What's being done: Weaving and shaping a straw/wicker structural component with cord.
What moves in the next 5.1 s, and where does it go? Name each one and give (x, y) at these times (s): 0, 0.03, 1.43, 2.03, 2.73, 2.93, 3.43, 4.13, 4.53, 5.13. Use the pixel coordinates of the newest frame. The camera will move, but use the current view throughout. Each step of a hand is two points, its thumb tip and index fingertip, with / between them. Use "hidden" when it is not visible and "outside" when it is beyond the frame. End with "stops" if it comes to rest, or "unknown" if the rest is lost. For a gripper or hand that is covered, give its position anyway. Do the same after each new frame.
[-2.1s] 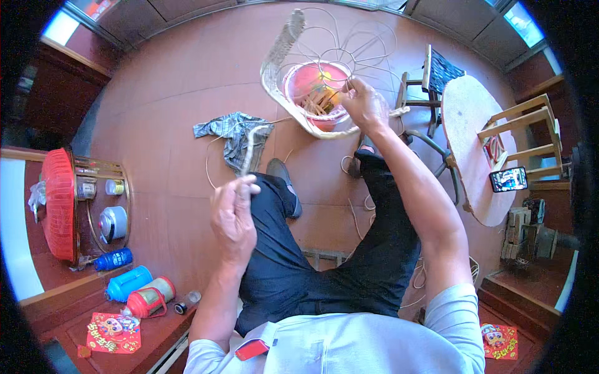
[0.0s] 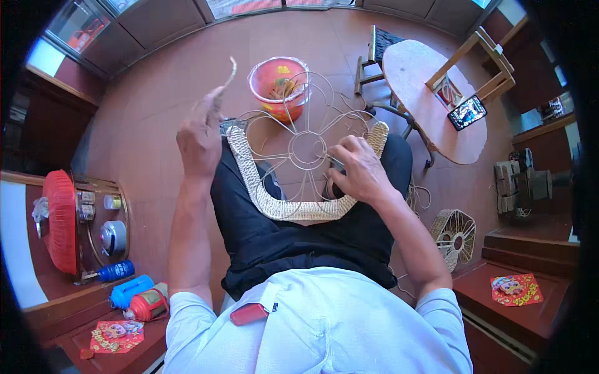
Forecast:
long straw cord: (227, 82) (235, 84) (245, 192) (249, 193) (245, 182) (246, 181) (246, 177) (246, 134) (257, 131) (264, 120)
left hand: (224, 108)/(230, 98) (229, 114)/(235, 101) (299, 154)/(294, 156) (309, 148)/(304, 149) (316, 139)/(314, 134) (315, 139)/(311, 135) (307, 151)/(305, 147) (310, 119)/(310, 113) (304, 155)/(295, 128) (315, 155)/(309, 127)
right hand: (335, 166)/(333, 155) (333, 166)/(333, 151) (331, 139)/(329, 134) (325, 139)/(322, 135) (328, 137)/(321, 136) (322, 133)/(320, 133) (317, 135)/(320, 131) (313, 132)/(318, 130) (317, 137)/(316, 141) (316, 151)/(319, 156)

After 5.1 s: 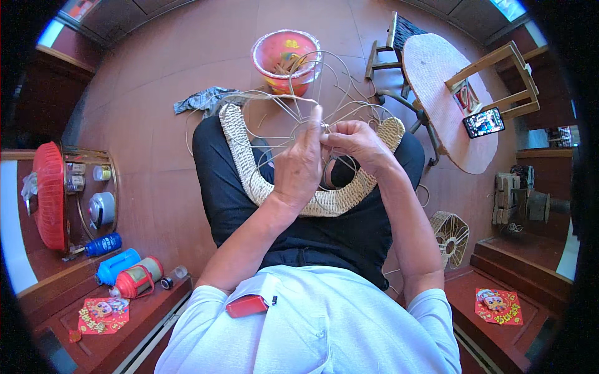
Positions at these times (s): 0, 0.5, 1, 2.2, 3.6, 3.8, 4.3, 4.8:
long straw cord: (267, 97) (279, 103) (304, 146) (234, 201) (252, 126) (255, 123) (257, 125) (259, 126)
left hand: (320, 143)/(317, 112) (311, 157)/(306, 156) (303, 169)/(302, 176) (126, 255)/(122, 249) (303, 165)/(300, 132) (318, 147)/(304, 113) (327, 123)/(310, 96) (326, 130)/(317, 109)
right hand: (321, 139)/(323, 144) (324, 127)/(327, 130) (324, 136)/(330, 118) (320, 116)/(327, 116) (324, 127)/(322, 120) (327, 130)/(327, 121) (334, 127)/(322, 120) (337, 131)/(325, 120)

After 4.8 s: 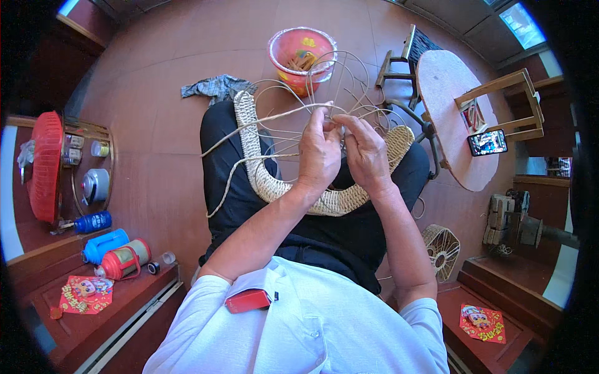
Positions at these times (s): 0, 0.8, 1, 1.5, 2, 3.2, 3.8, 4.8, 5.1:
long straw cord: (271, 118) (288, 154) (267, 164) (214, 178) (240, 167) (340, 86) (345, 85) (331, 84) (334, 81)
left hand: (337, 130)/(331, 109) (262, 192)/(256, 168) (229, 209)/(225, 191) (114, 266)/(109, 265) (144, 191)/(140, 173) (349, 60)/(344, 54) (354, 52)/(349, 49) (322, 79)/(323, 83) (327, 55)/(327, 53)
right hand: (349, 133)/(338, 120) (332, 128)/(340, 121) (330, 126)/(339, 124) (333, 121)/(341, 126) (328, 119)/(336, 122) (334, 128)/(339, 125) (365, 66)/(369, 64) (357, 63)/(353, 63) (356, 62)/(351, 64)

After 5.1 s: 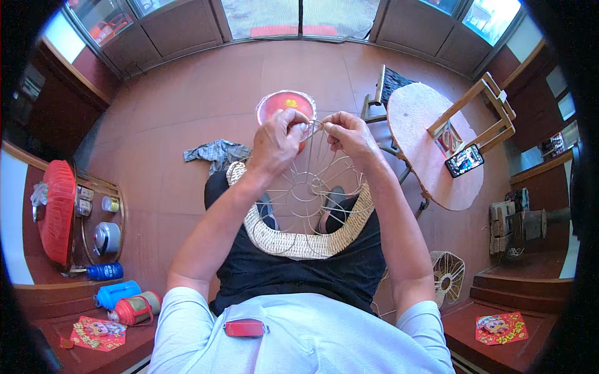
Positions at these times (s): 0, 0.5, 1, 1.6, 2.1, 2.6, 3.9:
long straw cord: (309, 145) (315, 148) (310, 154) (300, 169) (302, 162) (290, 156) (287, 192)
left hand: (299, 124)/(299, 121) (315, 137)/(307, 134) (314, 130)/(317, 134) (313, 137)/(319, 144) (316, 122)/(326, 131) (303, 109)/(318, 117) (116, 182)/(118, 174)

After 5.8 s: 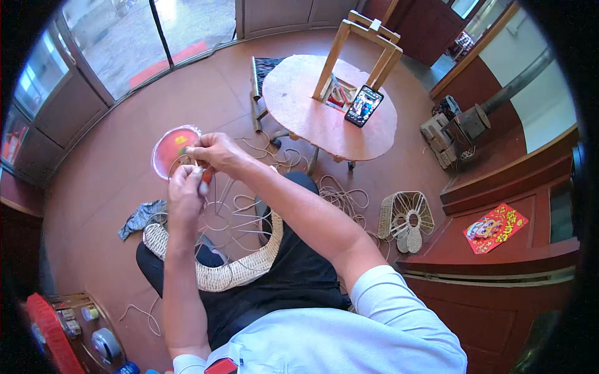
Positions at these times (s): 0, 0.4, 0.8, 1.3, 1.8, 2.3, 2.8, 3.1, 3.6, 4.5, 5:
long straw cord: (199, 175) (193, 178) (197, 186) (164, 185) (146, 245) (141, 258) (173, 181) (188, 187) (185, 182) (187, 218) (194, 220)
left hand: (195, 167)/(198, 170) (175, 146)/(186, 146) (178, 147)/(193, 144) (141, 233)/(151, 233) (133, 362)/(135, 367) unknown
right hand: (188, 151)/(191, 156) (190, 155)/(184, 156) (190, 154)/(188, 152) (191, 152)/(195, 151) (189, 154)/(190, 155) (194, 149)/(198, 148) (198, 149)/(204, 150) (200, 148)/(204, 152) (205, 156)/(205, 153) (219, 241)/(220, 214) (213, 225)/(205, 219)

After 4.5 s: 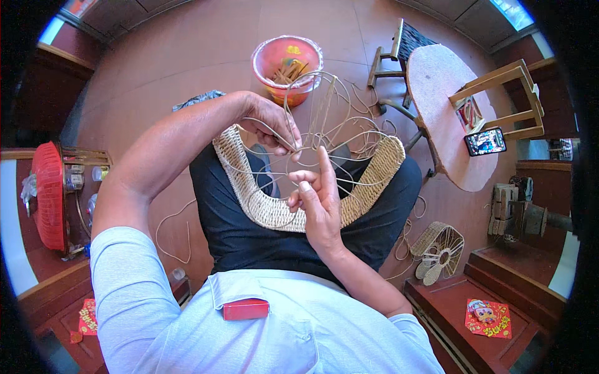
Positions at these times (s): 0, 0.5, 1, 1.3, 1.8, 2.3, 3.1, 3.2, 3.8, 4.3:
long straw cord: (276, 133) (283, 140) (307, 187) (289, 167) (299, 195) (221, 185) (238, 163) (274, 149) (315, 115) (262, 109)
left hand: (296, 152)/(292, 160) (292, 155)/(286, 161) (300, 140)/(290, 140) (317, 172)/(313, 173) (304, 213)/(313, 215) (120, 225)/(136, 232) (180, 183)/(175, 164) (260, 171)/(257, 148) (322, 110)/(316, 106) (312, 114)/(313, 93)
right hand: (308, 180)/(320, 151) (305, 157)/(297, 146) (316, 196)/(305, 207) (307, 229)/(302, 234) (328, 154)/(330, 140) (327, 145)/(331, 139) (325, 143)/(331, 140) (325, 144)/(332, 140) (327, 144)/(331, 136) (324, 147)/(325, 140)

